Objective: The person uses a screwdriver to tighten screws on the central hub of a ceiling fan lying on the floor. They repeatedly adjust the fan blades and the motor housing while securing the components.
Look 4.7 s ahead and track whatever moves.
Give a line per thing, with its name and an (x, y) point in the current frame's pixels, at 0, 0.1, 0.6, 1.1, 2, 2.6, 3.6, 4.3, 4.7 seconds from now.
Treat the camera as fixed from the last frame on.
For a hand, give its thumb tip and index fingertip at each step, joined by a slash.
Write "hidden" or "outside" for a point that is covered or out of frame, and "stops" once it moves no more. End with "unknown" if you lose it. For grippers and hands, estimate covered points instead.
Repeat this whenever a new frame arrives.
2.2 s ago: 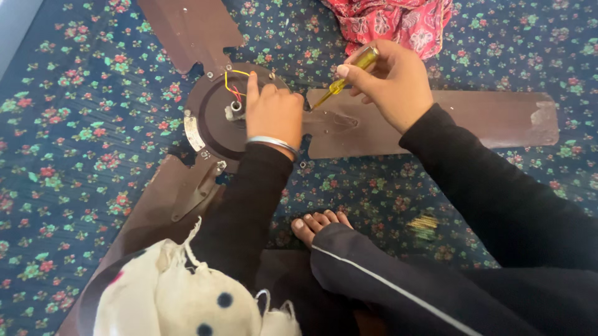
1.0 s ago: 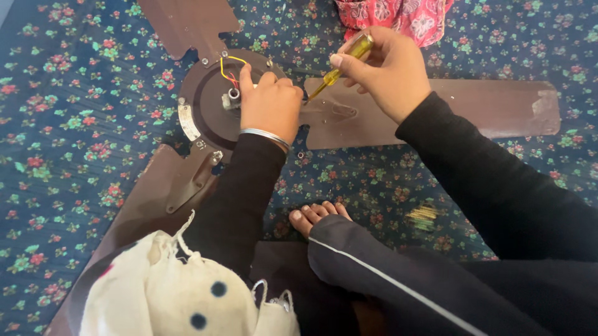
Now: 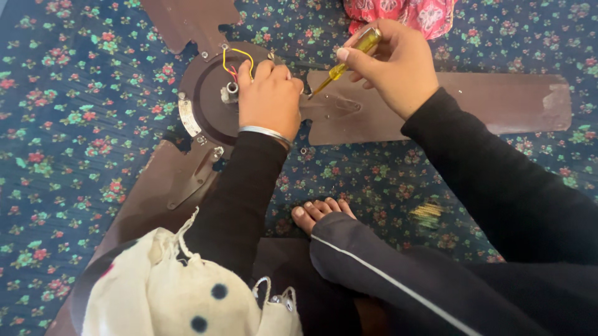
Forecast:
yellow screwdriver: (345, 63) (345, 63) (346, 63) (345, 63) (341, 61) (340, 61) (313, 74) (295, 92) (305, 79)
left hand: (291, 94)/(296, 92) (297, 95)/(297, 83) (297, 96)/(298, 85) (300, 92)/(293, 85) (296, 89)/(291, 85) (294, 84)/(293, 85) (250, 64)/(250, 66) stops
right hand: (346, 54)/(350, 49) (345, 55)/(349, 50) (345, 57)/(350, 50) (344, 58)/(349, 52) (340, 58)/(345, 49) (337, 57)/(342, 48) (311, 81)/(311, 68) (297, 98)/(315, 80) (295, 68)/(328, 64)

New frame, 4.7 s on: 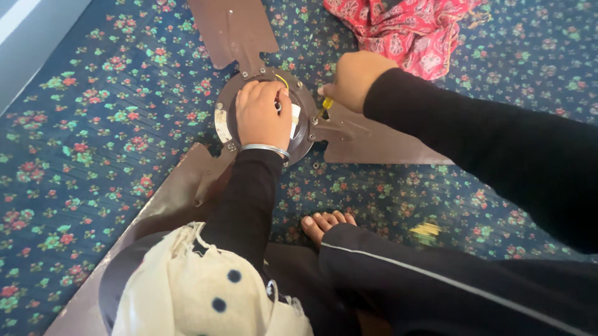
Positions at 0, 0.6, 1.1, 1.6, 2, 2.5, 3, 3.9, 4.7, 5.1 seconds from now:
yellow screwdriver: (327, 103) hidden hidden (334, 111) (321, 116) (323, 109) (326, 106) (335, 101) (321, 109) (339, 89)
right hand: (320, 93)/(347, 92) (332, 114)/(336, 109) (326, 121)/(331, 110) (343, 115)/(336, 106) (339, 118)/(339, 113) (333, 105)/(330, 98) (344, 111)/(329, 106) (344, 105)/(328, 92) (330, 100)/(333, 96) (350, 91)/(341, 78)

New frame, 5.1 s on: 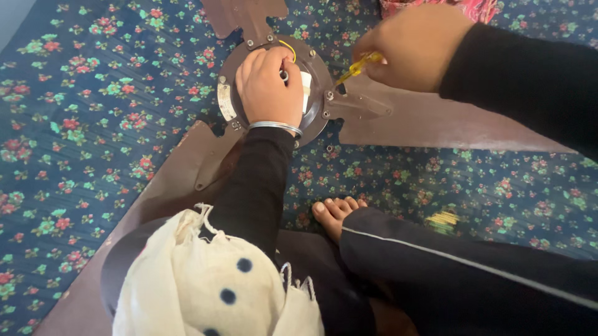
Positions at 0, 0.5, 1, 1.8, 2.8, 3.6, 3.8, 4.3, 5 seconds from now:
yellow screwdriver: (361, 65) (352, 74) (343, 85) hidden hidden (372, 66) (384, 51) (380, 61) (379, 58)
left hand: (288, 61)/(289, 59) (289, 60)/(289, 59) (288, 60)/(288, 58) (290, 65)/(287, 62) (289, 64)/(287, 60) (296, 57)/(285, 55) (294, 57)/(285, 55) (290, 58)/(284, 53) (288, 56)/(281, 50)
right hand: (373, 68)/(363, 53) (364, 82)/(355, 63) (354, 89)/(354, 76) (335, 79)/(354, 66) (332, 81)/(349, 70) (382, 71)/(376, 61) (396, 66)/(395, 50) (392, 74)/(388, 59) (392, 71)/(387, 55)

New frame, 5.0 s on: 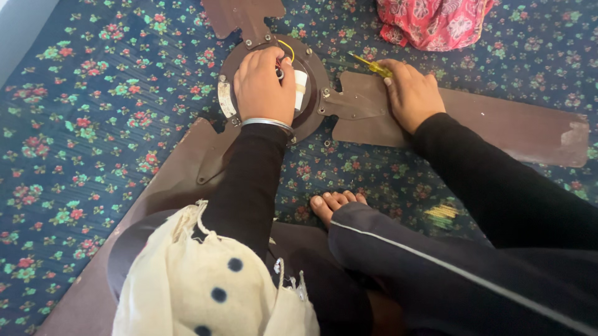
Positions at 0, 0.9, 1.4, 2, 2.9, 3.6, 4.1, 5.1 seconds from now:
yellow screwdriver: (377, 68) (371, 70) (372, 74) (397, 51) (263, 27) (284, 33) (284, 19) (327, 26)
brown three-blade ceiling fan: (274, 90) (273, 90) (273, 93) (280, 109) stops
red patterned cloth: (434, 21) (434, 21) (434, 21) (434, 21) (434, 21) outside outside (416, 22)
left hand: (287, 64)/(280, 57) (288, 55)/(285, 56) (286, 55)/(281, 56) (283, 48)/(273, 39) (268, 28)/(266, 22) (285, 35)/(283, 28) (292, 19)/(287, 9) (314, 62)/(293, 33)
right hand: (389, 81)/(384, 65) (386, 84)/(378, 66) (386, 86)/(379, 70) (402, 56)/(406, 42) (333, 87)/(345, 102) (382, 51)/(388, 21) outside outside/(327, 9)

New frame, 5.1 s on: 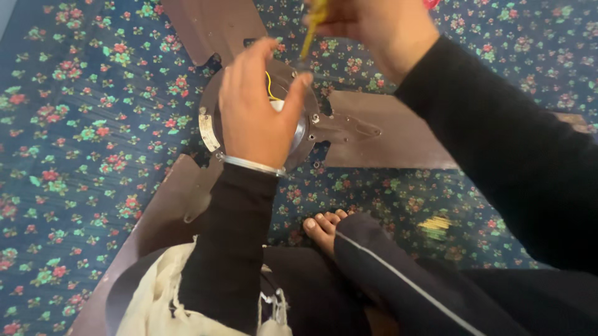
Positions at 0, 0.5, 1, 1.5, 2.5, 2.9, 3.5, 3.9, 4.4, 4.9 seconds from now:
yellow screwdriver: (314, 23) (365, 133) (394, 127) (383, 106) (333, 141) (362, 131) (377, 135) (378, 125) (381, 126) (382, 135)
brown three-blade ceiling fan: (260, 115) (275, 103) (277, 88) (272, 62) (274, 63) stops
left hand: (302, 78)/(271, 44) (293, 83)/(267, 64) (283, 53)/(278, 41) (287, 25)/(275, 17) (282, 84)/(277, 67) (333, 164)/(335, 152) (344, 161)/(344, 155) (340, 169)/(341, 168) (336, 142)/(333, 141) (317, 91)/(307, 94)
right hand: outside (357, 157)/(367, 145) (385, 139)/(396, 124) (375, 116)/(389, 106) (342, 148)/(323, 124) (359, 136)/(352, 122) (368, 123)/(357, 114) (375, 88)/(372, 103) (371, 92)/(371, 105) (372, 104)/(373, 115)

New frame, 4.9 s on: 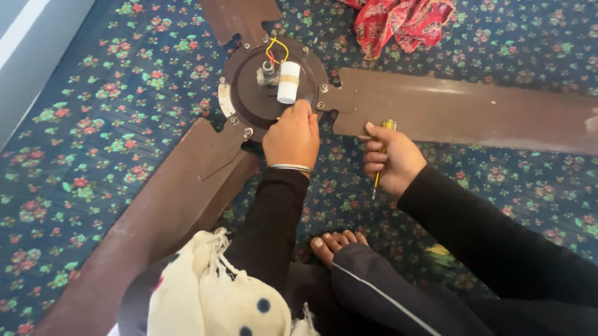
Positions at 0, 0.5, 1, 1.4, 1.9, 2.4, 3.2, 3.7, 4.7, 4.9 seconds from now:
yellow screwdriver: (382, 157) (381, 158) (382, 157) (383, 157) (385, 158) (384, 158) (382, 167) (343, 85) (331, 76) (329, 77)
left hand: (315, 114)/(306, 117) (313, 122)/(308, 107) (312, 126)/(308, 107) (321, 138)/(312, 110) (347, 146)/(315, 112) (326, 132)/(312, 106) (318, 119)/(312, 97) (298, 81)/(298, 72) (262, 81)/(277, 77) (263, 82)/(277, 79)
right hand: (371, 126)/(372, 137) (370, 126)/(367, 136) (370, 125)/(367, 136) (372, 126)/(366, 137) (372, 126)/(372, 135) (371, 128)/(366, 137) (365, 143)/(351, 143) (329, 58)/(314, 64) (327, 74)/(329, 62) (325, 75)/(327, 63)

